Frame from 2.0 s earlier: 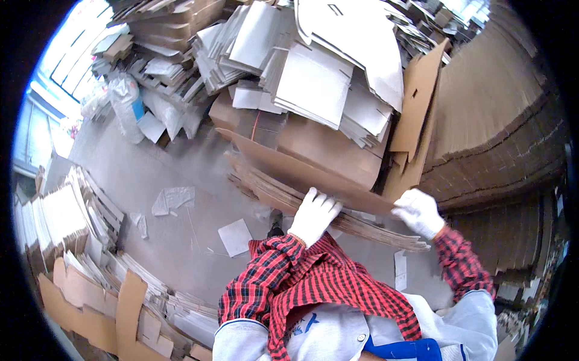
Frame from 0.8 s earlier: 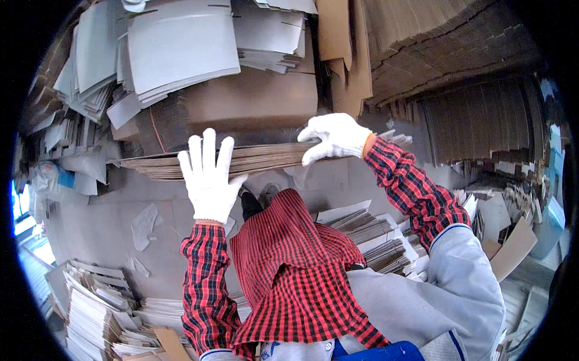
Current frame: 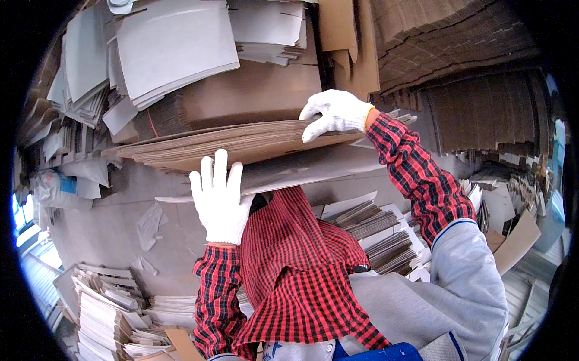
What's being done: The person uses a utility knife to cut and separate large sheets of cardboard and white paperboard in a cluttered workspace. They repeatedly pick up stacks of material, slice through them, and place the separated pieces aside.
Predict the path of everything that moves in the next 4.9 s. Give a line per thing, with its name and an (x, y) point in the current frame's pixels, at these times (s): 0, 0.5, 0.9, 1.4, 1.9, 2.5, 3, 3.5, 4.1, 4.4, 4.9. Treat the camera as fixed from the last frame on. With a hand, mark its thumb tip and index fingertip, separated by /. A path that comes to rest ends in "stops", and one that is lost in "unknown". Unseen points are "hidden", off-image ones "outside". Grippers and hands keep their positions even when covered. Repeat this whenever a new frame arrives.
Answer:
stack of brown-and-white die-cut cardboard sheets: (253, 144) (252, 147) (240, 149) (241, 154) (246, 151) (242, 149) (256, 145) (260, 148) (258, 148) (262, 153) (261, 156)
left hand: (247, 194)/(237, 166) (249, 201)/(242, 176) (254, 212)/(251, 185) (265, 239)/(256, 213) (257, 254)/(257, 247) (257, 240)/(242, 228) (243, 184)/(228, 153) (245, 182)/(221, 152) (235, 175)/(226, 154) (245, 184)/(234, 180) (251, 185)/(239, 155)

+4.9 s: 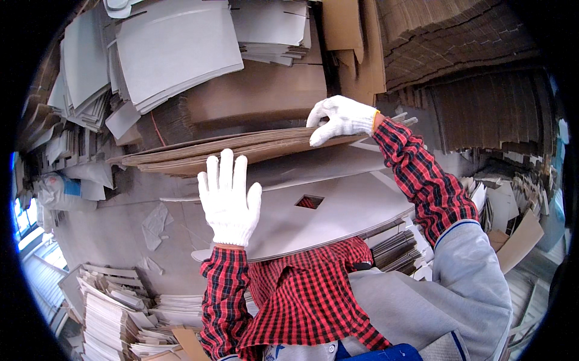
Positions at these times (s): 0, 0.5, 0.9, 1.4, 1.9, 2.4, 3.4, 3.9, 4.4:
stack of brown-and-white die-cut cardboard sheets: (262, 158) (267, 164) (260, 176) (263, 189) (282, 183) (288, 186) (292, 191) stops
left hand: (254, 187)/(240, 158) (257, 197)/(245, 172) (260, 196)/(248, 177) (271, 227)/(262, 227) (254, 185)/(237, 152) (257, 202)/(248, 179) (267, 184)/(249, 150) (266, 200)/(262, 179) (259, 177)/(245, 151)

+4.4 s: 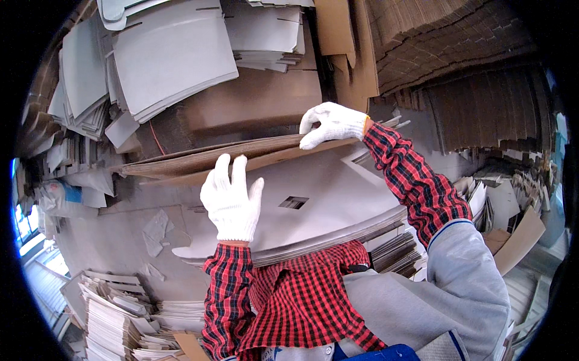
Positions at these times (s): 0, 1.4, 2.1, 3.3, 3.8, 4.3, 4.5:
left hand: (254, 183)/(240, 158) (250, 185)/(242, 157) (251, 178)/(233, 152) (263, 191)/(247, 181) (252, 174)/(227, 150) (253, 183)/(232, 161) (254, 186)/(240, 176)

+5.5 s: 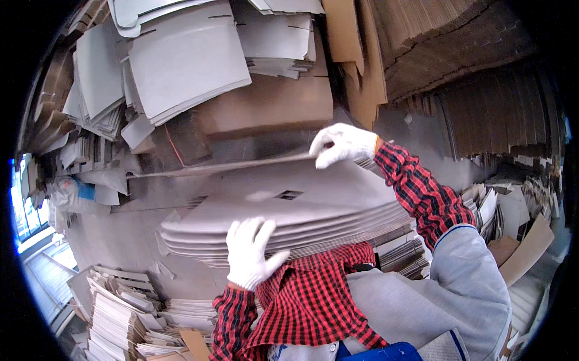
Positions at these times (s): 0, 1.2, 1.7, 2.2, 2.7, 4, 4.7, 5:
stack of brown-and-white die-cut cardboard sheets: (289, 212) (263, 226) (245, 231) (88, 261) (82, 224) (138, 167) hidden hidden
large brown cardboard sheet: (371, 86) (371, 86) (371, 86) (371, 86) (371, 86) (371, 86) (366, 11) (400, 32)
few die-cut cardboard sheets with square holes: (343, 32) (343, 32) (343, 32) (343, 32) (343, 32) (343, 32) outside outside
left hand: (283, 254)/(268, 225) (250, 212)/(252, 194) (247, 208)/(248, 197) (129, 240)/(123, 225) (85, 221)/(83, 216) (269, 95)/(257, 68) outside outside
right hand: (321, 167)/(318, 155) (336, 224)/(324, 190) (328, 210)/(328, 188) (178, 236)/(178, 212) (103, 225)/(105, 214) (381, 131)/(385, 129) (397, 73)/(399, 76) (428, 79)/(429, 89)

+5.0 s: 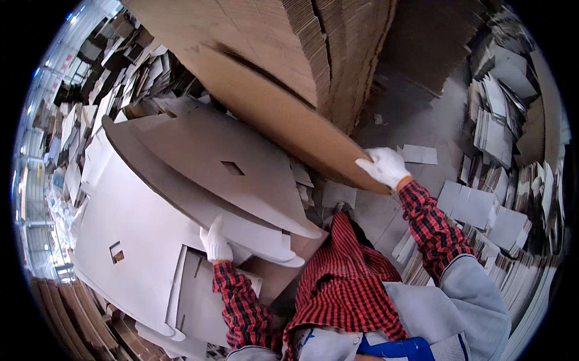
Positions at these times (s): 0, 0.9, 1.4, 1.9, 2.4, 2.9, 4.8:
die-cut cardboard sheet with square hole and white flap: (237, 170) (230, 162) (221, 133) (303, 126) (357, 165) (453, 224) outside
large brown cardboard sheet: (294, 125) (366, 268) stops
few die-cut cardboard sheets with square holes: (199, 200) (216, 203) (225, 180) (231, 183) (255, 215) stops
left hand: (219, 217)/(213, 209) (239, 216)/(234, 212) (246, 207)/(238, 201) (244, 204)/(228, 200) (360, 219)/(325, 195) (451, 270)/(506, 257) unknown
right hand: (357, 163)/(366, 160) (269, 218)/(264, 193) (269, 175)/(281, 175) (365, 153)/(377, 141) (428, 211)/(431, 196) (513, 268)/(516, 247) unknown

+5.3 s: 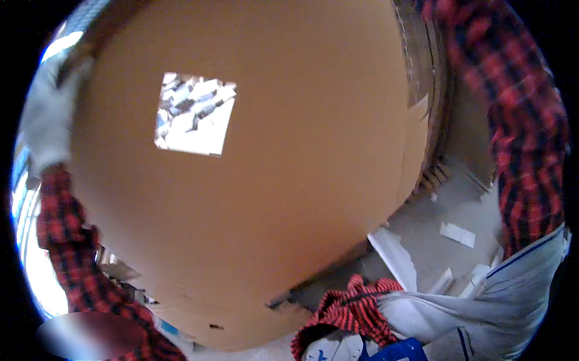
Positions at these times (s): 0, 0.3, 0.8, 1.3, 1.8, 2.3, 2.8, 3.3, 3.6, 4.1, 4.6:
die-cut cardboard sheet with square hole and white flap: (244, 153) (238, 164) (224, 231) (289, 348) (211, 314) (251, 333) (259, 329) (263, 339) (265, 339) (278, 347) (287, 344)
red tape measure: hidden hidden hidden hidden (323, 103) (283, 310) (268, 358) (260, 347) (268, 350) (282, 356) (308, 353)
left hand: (94, 79)/(83, 71) (99, 140)/(97, 131) (63, 274)/(52, 244) unknown
right hand: (237, 10)/(243, 3) (189, 45)/(187, 37) (157, 75)/(140, 62) (242, 300)/(193, 282) (317, 53)/(280, 61) (258, 293)/(261, 300) (258, 359)/(254, 342) (263, 348)/(244, 327) (263, 350)/(244, 332) outside/(275, 339) (303, 354)/(307, 356)

